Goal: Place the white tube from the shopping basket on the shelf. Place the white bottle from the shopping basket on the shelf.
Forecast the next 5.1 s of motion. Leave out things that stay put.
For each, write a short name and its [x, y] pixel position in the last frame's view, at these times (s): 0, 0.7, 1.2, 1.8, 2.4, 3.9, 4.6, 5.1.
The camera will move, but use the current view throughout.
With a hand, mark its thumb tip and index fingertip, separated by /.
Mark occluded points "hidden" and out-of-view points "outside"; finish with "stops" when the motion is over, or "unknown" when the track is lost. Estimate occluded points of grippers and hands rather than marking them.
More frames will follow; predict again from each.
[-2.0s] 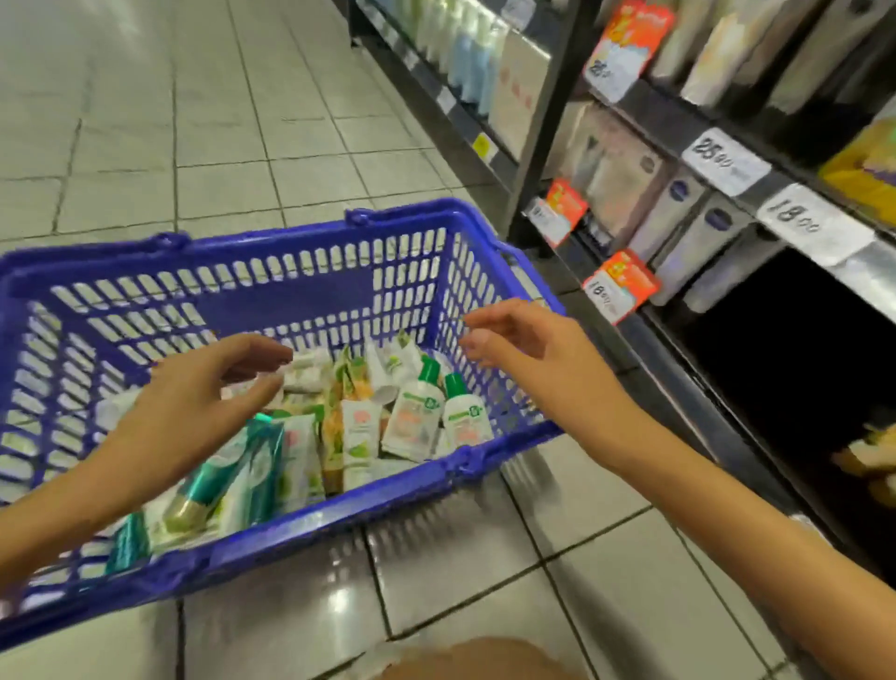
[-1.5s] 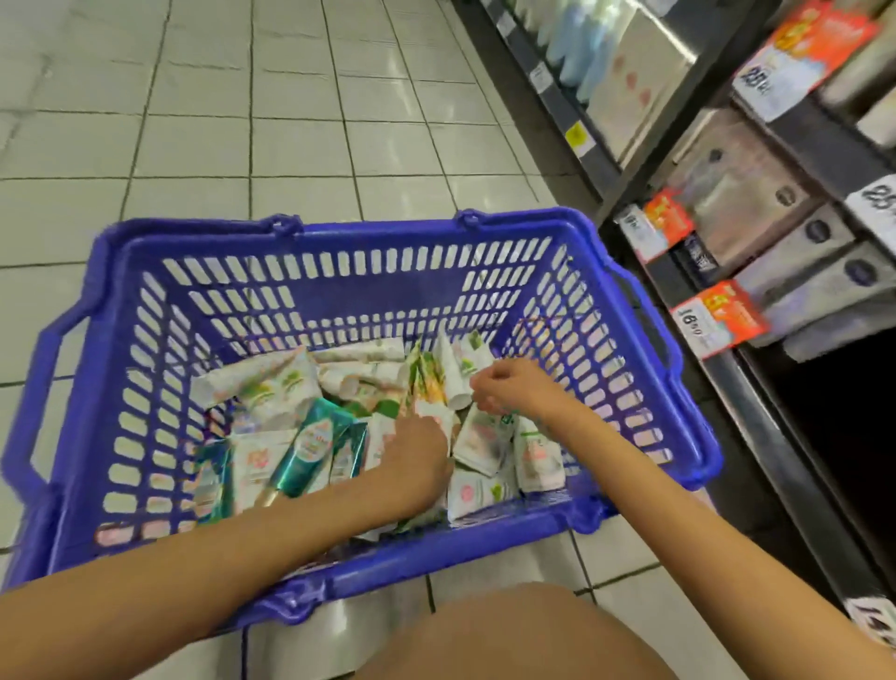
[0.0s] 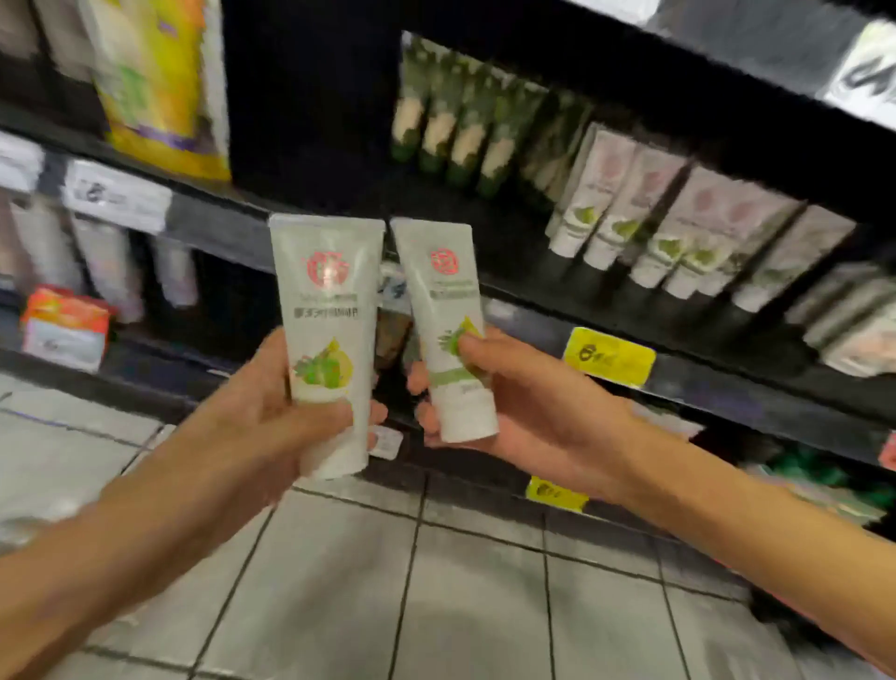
white hand cream tube: [329, 344] [764, 285] [749, 270] [750, 258] [753, 256] hidden hidden hidden
white hand cream tube: [448, 329] [833, 304] [798, 282] [798, 274] [799, 273] hidden hidden hidden
left hand: [366, 447]/[355, 335] [766, 319]/[759, 283] [758, 315]/[736, 289] [747, 297]/[725, 282] [747, 295]/[726, 279] outside outside outside
right hand: [447, 348]/[410, 330] [799, 325]/[806, 305] [768, 312]/[787, 298] [771, 305]/[786, 293] [769, 303]/[785, 289] [47, 513]/outside outside outside

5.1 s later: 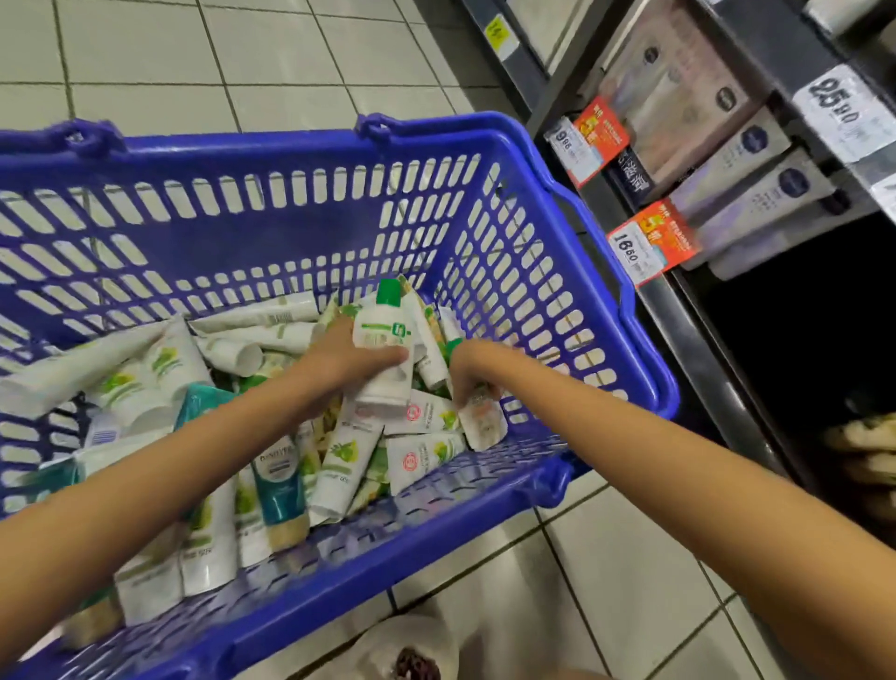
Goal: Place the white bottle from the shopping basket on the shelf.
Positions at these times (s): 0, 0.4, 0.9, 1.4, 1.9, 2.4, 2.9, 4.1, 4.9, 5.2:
white bottle with green cap: [382, 348] [381, 304] outside hidden hidden hidden hidden hidden hidden hidden
white bottle with green cap: [479, 407] [446, 364] outside hidden hidden hidden outside outside stops
left hand: [408, 352]/[398, 341] [404, 307]/[391, 286] outside unknown
right hand: [445, 399]/[462, 372] [413, 371]/[434, 347] outside unknown

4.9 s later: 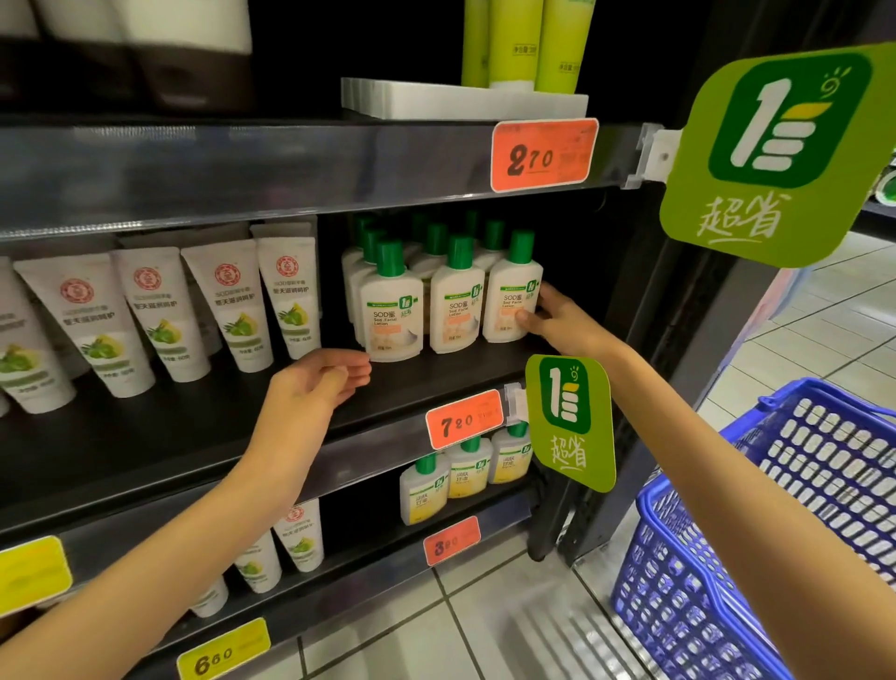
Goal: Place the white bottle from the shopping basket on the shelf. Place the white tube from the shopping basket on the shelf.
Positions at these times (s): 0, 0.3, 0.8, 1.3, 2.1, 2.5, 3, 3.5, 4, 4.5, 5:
white bottle with green cap: [511, 293] [508, 292] [488, 265] hidden hidden hidden hidden hidden hidden hidden hidden
white hand cream tube: hidden hidden hidden hidden hidden hidden hidden hidden outside [9, 374] [27, 360]
left hand: [338, 367]/[368, 356] [316, 369]/[347, 352] [220, 378]/[248, 362] unknown
right hand: [515, 315]/[515, 284] [511, 315]/[514, 285] [408, 300]/[400, 286] unknown

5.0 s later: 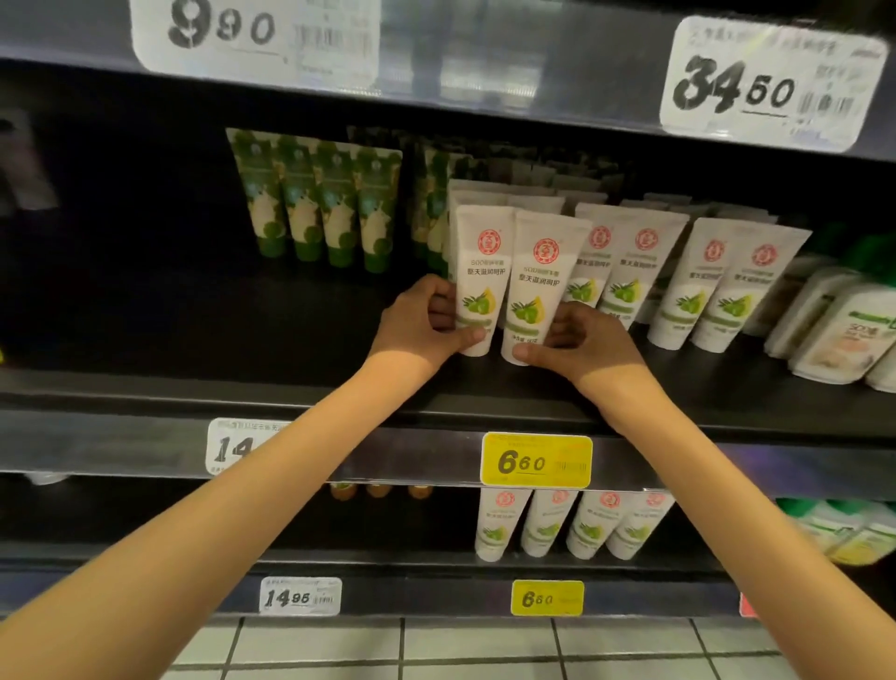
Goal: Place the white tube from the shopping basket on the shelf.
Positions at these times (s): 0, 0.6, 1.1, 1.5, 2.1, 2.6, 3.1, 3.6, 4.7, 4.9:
white hand cream tube: hidden hidden hidden hidden hidden hidden hidden hidden outside [275, 473]
white hand cream tube: outside outside outside outside outside outside outside outside [35, 499] [404, 432]
left hand: [485, 327]/[464, 293] [485, 322]/[462, 297] [442, 319]/[429, 297] outside outside outside unknown
right hand: [506, 347]/[526, 314] [510, 337]/[534, 313] [549, 318]/[559, 304] [23, 575]/outside outside outside outside outside outside/[17, 534] [396, 515]/[372, 446]

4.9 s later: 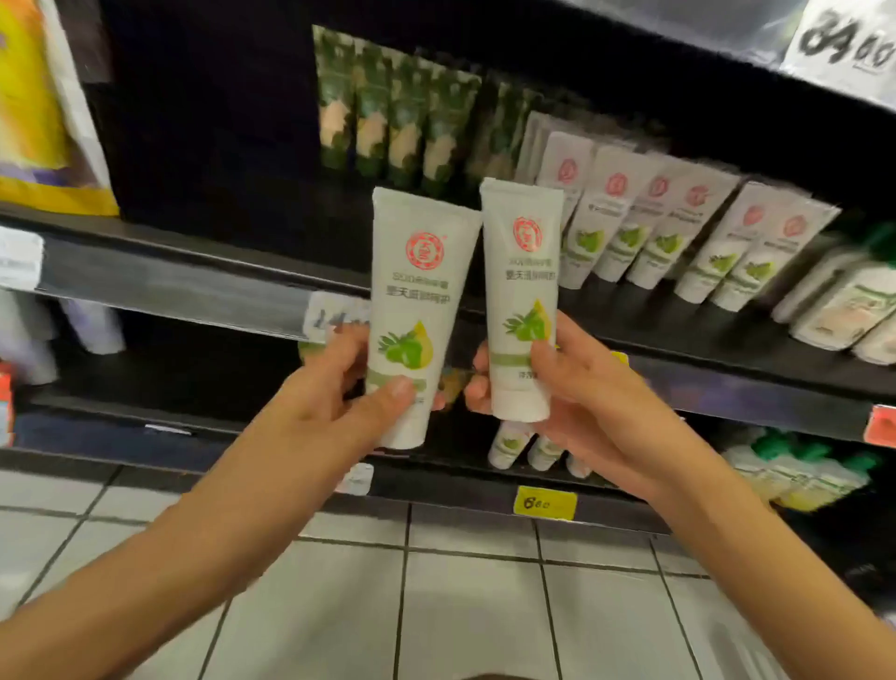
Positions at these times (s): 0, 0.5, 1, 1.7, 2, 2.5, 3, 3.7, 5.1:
white hand cream tube: [416, 317] [649, 255] [651, 246] [641, 237] [640, 236] [638, 235] [640, 233] hidden hidden
white hand cream tube: [522, 299] [725, 262] [740, 265] [704, 248] [700, 246] [703, 246] [700, 244] hidden hidden
left hand: [423, 390]/[429, 320] [648, 304]/[667, 280] [640, 276]/[641, 262] [633, 271]/[610, 249] [636, 267]/[610, 250] [634, 266]/[610, 254] [637, 265]/[610, 255] outside/[19, 400] outside
right hand: [525, 349]/[479, 316] [686, 296]/[699, 263] [694, 303]/[718, 270] [664, 286]/[690, 270] [659, 292]/[686, 274] [663, 292]/[689, 276] [659, 291]/[682, 276] [316, 397]/[285, 375] outside

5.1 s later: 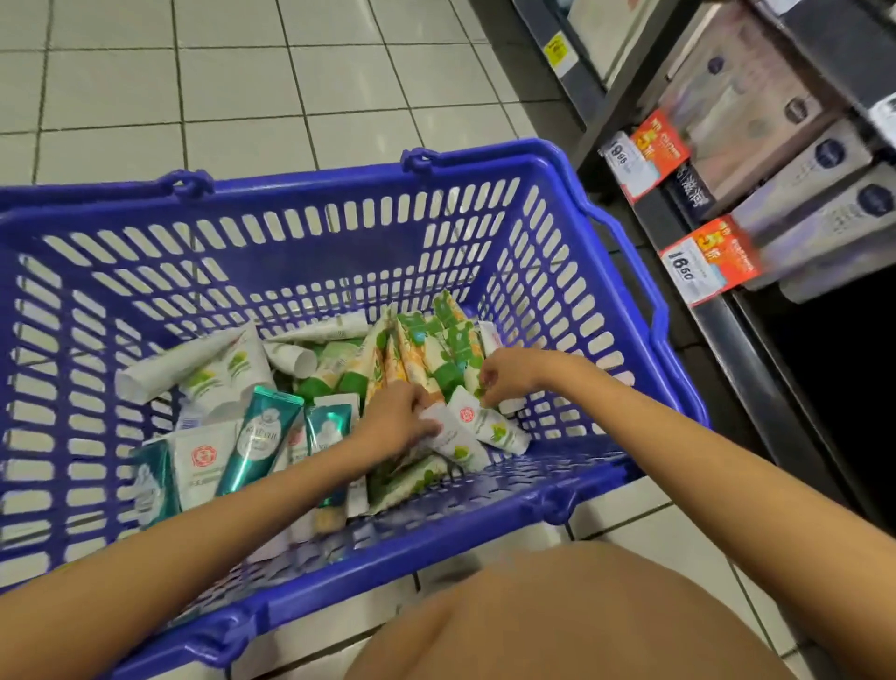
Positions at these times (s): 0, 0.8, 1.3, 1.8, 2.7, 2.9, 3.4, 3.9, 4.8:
white hand cream tube: [451, 437] [478, 321] outside hidden hidden hidden hidden hidden hidden
white hand cream tube: [487, 423] [571, 297] outside hidden hidden hidden hidden hidden hidden
left hand: [440, 422]/[429, 418] [490, 283]/[473, 276] unknown
right hand: [477, 402]/[493, 392] [572, 269]/[543, 286] outside unknown

